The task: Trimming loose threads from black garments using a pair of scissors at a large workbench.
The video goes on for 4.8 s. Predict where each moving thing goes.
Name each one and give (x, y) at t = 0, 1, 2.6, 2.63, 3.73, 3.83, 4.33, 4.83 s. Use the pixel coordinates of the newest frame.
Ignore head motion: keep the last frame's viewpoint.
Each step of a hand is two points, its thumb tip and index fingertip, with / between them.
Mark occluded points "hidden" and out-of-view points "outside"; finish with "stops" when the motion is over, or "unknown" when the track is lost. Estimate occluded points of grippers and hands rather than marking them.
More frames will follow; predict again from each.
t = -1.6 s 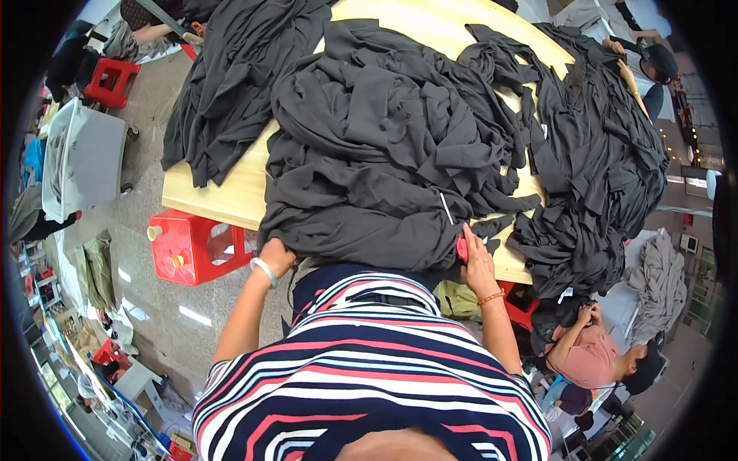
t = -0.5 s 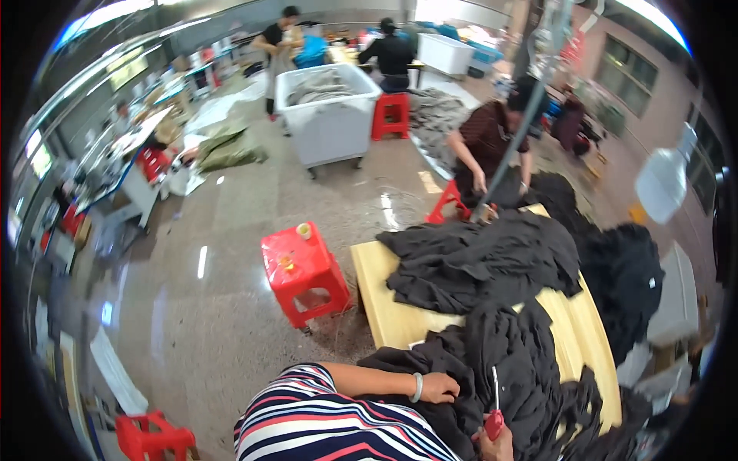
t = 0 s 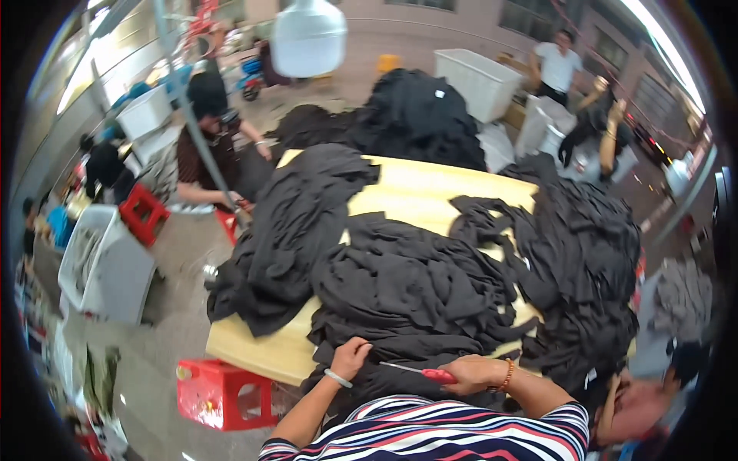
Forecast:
red-handled thread trimming tool: (424, 372) (401, 392) (415, 386) (423, 387) (476, 307) (467, 320) (437, 357) (448, 339)
black button-up shirt: (398, 352) (399, 363) (417, 338) (420, 340) (409, 302) (407, 302) (407, 311) (408, 298)
left hand: (369, 345)/(367, 345) (338, 344)/(335, 351) (371, 358)/(375, 354) (375, 366)/(382, 356) (412, 306)/(403, 301) (416, 309)/(408, 304) (390, 321)/(388, 321) (408, 309)/(399, 297)
right hand: (443, 389)/(444, 380) (424, 403)/(415, 390) (431, 393)/(419, 377) (427, 389)/(417, 373) (488, 321)/(480, 306) (482, 332)/(473, 316) (466, 369)/(446, 354) (465, 354)/(457, 335)

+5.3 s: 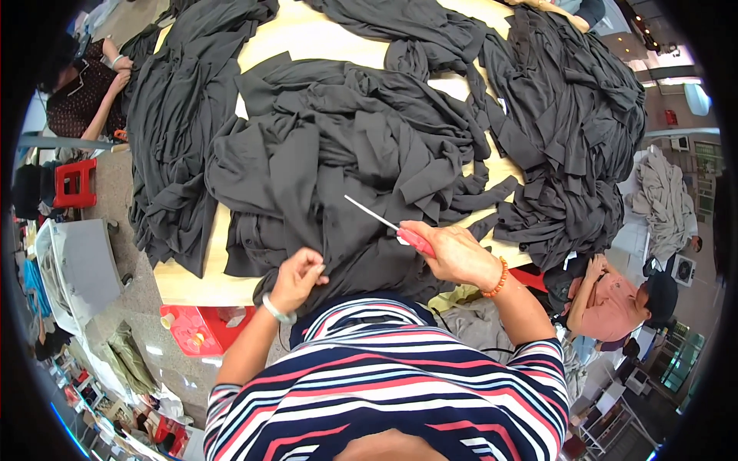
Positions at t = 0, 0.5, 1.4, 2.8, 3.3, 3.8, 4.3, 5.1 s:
red-handled thread trimming tool: (399, 230) (394, 234) (459, 182) (437, 196) (428, 208) (397, 264) (382, 280) (404, 283)
black button-up shirt: (329, 207) (344, 201) (303, 186) (303, 186) (303, 186) (328, 184) (331, 195) (332, 192)
black button-up shirt: (392, 18) (392, 18) (390, 21) (191, 88) (177, 115) (180, 123) stops
left hand: (321, 266)/(319, 264) (310, 192)/(321, 176) (331, 17)/(313, 19) (160, 104)/(179, 93) (184, 175)/(182, 149) (338, 215)/(331, 206) (324, 221)/(325, 225) (337, 192)/(341, 195)
right hand: (423, 254)/(408, 227) (419, 255)/(404, 227) (465, 198)/(460, 175) (439, 220)/(436, 194) (430, 233)/(431, 206) (413, 289)/(405, 265) (400, 313)/(386, 287) (425, 305)/(412, 277)

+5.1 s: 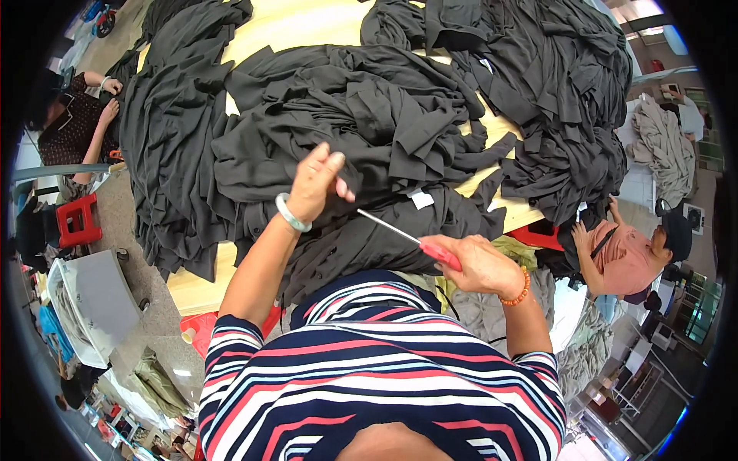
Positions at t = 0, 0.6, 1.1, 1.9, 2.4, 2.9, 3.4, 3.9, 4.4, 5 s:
red-handled thread trimming tool: (421, 243) (413, 192) (345, 172) (356, 229) (313, 255) (313, 261) (346, 227) (395, 228) (405, 219) (395, 272)
black button-up shirt: (334, 161) (334, 158) (319, 164) (283, 153) (164, 232) (136, 380) (128, 235) (196, 246) stops
black button-up shirt: (369, 244) (369, 244) (369, 244) (369, 244) (369, 244) (369, 244) (369, 244) (353, 243) (359, 247) (360, 243)
left hand: (340, 160)/(344, 164) (325, 141)/(307, 138) (279, 147)/(282, 143) (81, 319)/(61, 279) unknown
right hand: (446, 263)/(429, 236) (424, 219)/(421, 186) (370, 194)/(364, 171) (371, 227)/(362, 210) (351, 259)/(314, 231) (351, 266)/(308, 244) (378, 243)/(342, 213) (415, 248)/(399, 216) (422, 234)/(404, 208) (413, 286)/(399, 264)

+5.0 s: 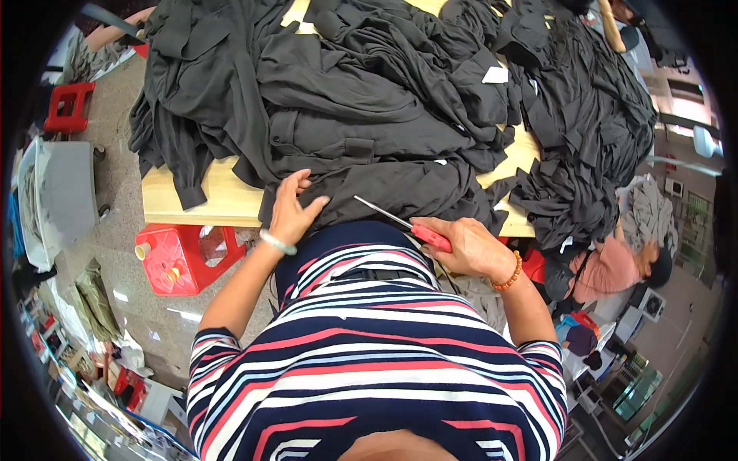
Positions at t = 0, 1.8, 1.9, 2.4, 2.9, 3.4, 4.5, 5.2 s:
red-handled thread trimming tool: (413, 228) (433, 192) (433, 190) (400, 216) (409, 220) (414, 219) (425, 106) (454, 185)
black button-up shirt: (375, 194) (382, 216) (386, 222) (384, 233) (382, 217) (349, 177) (375, 175) (391, 137)
left hand: (318, 198)/(308, 173) (356, 261)/(353, 247) (366, 272)/(363, 259) (369, 278)/(350, 245) (327, 228)/(301, 227) (267, 161)/(247, 151) (349, 203)/(349, 177) (368, 167)/(368, 150)
right hand: (429, 248)/(419, 222) (454, 208)/(431, 182) (453, 205)/(430, 180) (423, 241)/(404, 215) (425, 238)/(414, 215) (427, 236)/(412, 215) (429, 136)/(425, 115) (466, 207)/(455, 179)

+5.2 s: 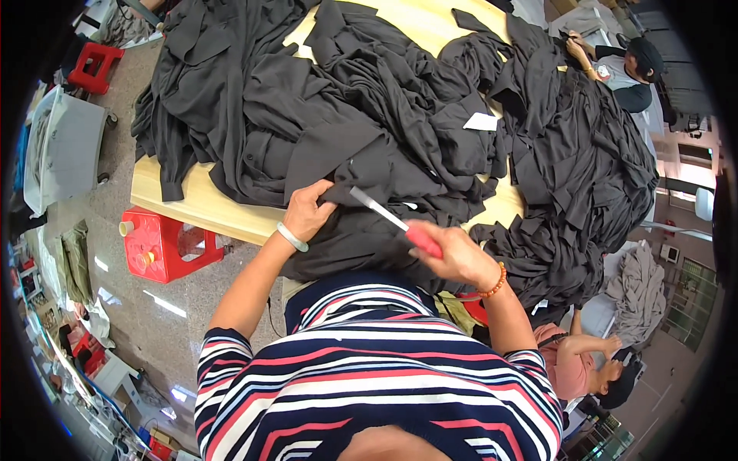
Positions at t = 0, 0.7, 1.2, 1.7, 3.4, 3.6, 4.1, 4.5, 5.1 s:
red-handled thread trimming tool: (408, 230) (421, 227) (422, 226) (456, 192) (353, 197) (334, 197) (352, 94) (401, 107) (368, 203)
black button-up shirt: (357, 173) (347, 169) (341, 162) (352, 239) (293, 190) (304, 187) (323, 157) (338, 175) (335, 160)
left hand: (332, 198)/(335, 182) (336, 209)/(305, 177) (319, 170)/(296, 147) (301, 305)/(316, 309) (299, 218)/(282, 203) (283, 171)/(276, 160) (302, 200)/(294, 186) (317, 238)/(298, 204) (289, 164)/(281, 155)
right hand: (416, 255)/(411, 224) (427, 251)/(420, 218) (428, 249)/(419, 217) (451, 218)/(448, 187) (367, 219)/(358, 187) (354, 218)/(346, 188) (357, 117)/(357, 99) (406, 131)/(402, 106) (384, 219)/(373, 193)

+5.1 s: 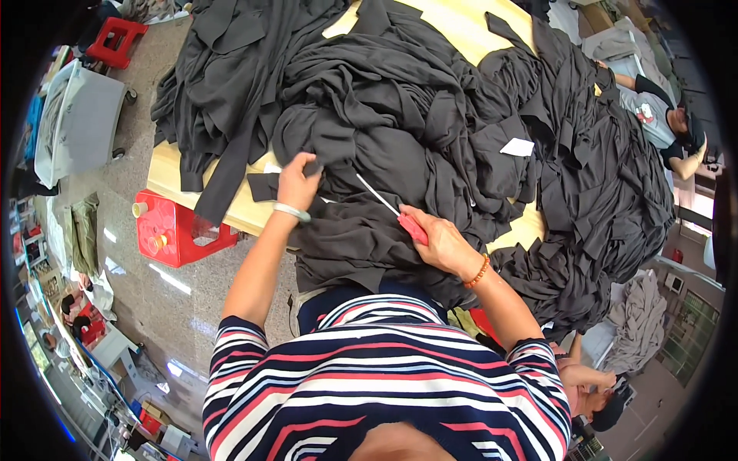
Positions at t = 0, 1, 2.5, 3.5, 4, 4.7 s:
red-handled thread trimming tool: (400, 217) (378, 225) (361, 193) (397, 232) (429, 188) (396, 205)
black button-up shirt: (369, 167) (368, 169) (359, 172) (335, 232) (358, 224) (348, 195)
left hand: (321, 166)/(313, 156) (294, 159)/(301, 152) (274, 128)/(280, 129) (252, 258)/(248, 252) (387, 214)/(385, 211) (284, 151)/(278, 146)
right hand: (415, 235)/(406, 208) (398, 249)/(385, 217) (377, 221)/(373, 199) (411, 253)/(410, 237) (429, 220)/(426, 186) (418, 228)/(407, 202)

